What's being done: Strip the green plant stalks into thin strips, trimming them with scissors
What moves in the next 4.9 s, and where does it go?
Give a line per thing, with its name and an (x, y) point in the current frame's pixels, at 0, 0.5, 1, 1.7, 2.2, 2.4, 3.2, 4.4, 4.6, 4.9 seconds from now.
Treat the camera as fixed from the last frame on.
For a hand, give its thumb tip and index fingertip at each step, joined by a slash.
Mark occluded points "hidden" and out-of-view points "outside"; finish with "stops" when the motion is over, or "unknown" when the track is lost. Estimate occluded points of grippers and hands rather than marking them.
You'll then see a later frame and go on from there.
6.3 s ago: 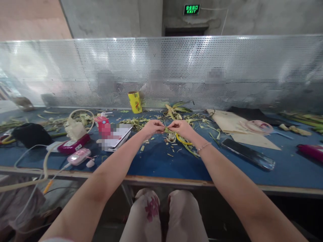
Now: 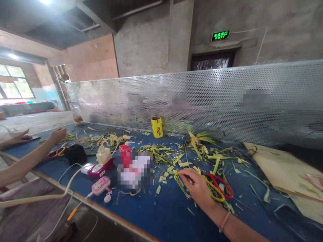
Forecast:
small green plant strip: (176, 173) (177, 173) (179, 171) (186, 167) (187, 169) (189, 170) (189, 171) (190, 169) (189, 167) (189, 165)
right hand: (182, 174)/(179, 175) (182, 173)/(179, 175) (184, 172)/(180, 173) (189, 169)/(186, 169) (191, 173)/(188, 172) (192, 174)/(190, 173) (193, 176)/(192, 174) (193, 172)/(192, 171) (192, 168)/(191, 168) (191, 169)/(190, 166)

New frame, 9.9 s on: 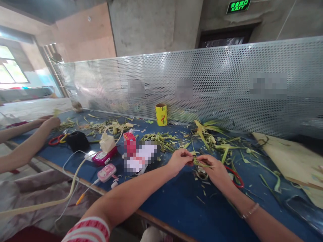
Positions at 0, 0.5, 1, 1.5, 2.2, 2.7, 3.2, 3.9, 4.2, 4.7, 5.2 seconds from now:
right hand: (198, 162)/(196, 160) (200, 159)/(198, 159) (200, 159)/(198, 159) (202, 157)/(200, 159) (203, 158)/(200, 159) (203, 161)/(200, 159) (203, 161)/(200, 159) (203, 161)/(200, 160) (202, 161)/(200, 160) (201, 160)/(200, 160) (200, 159)/(200, 159)

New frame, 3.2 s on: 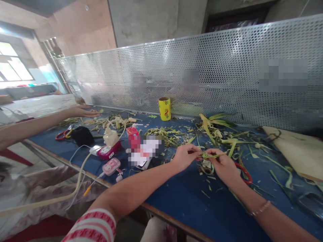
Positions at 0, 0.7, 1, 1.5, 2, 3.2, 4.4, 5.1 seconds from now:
small green plant strip: (205, 155) (205, 156) (205, 155) (204, 156) (204, 154) (205, 150) (206, 146) (205, 146)
left hand: (204, 154)/(201, 154) (204, 154)/(200, 154) (205, 154)/(200, 153) (203, 153)/(200, 153) (202, 153)/(199, 151) (204, 152)/(201, 149) (202, 146)/(199, 145) (203, 145)/(198, 145)
right hand: (208, 156)/(205, 154) (208, 156)/(205, 154) (207, 155)/(205, 154) (206, 154)/(205, 154) (205, 153)/(205, 153) (208, 151)/(207, 150) (212, 150)/(213, 146) (207, 152)/(209, 157)

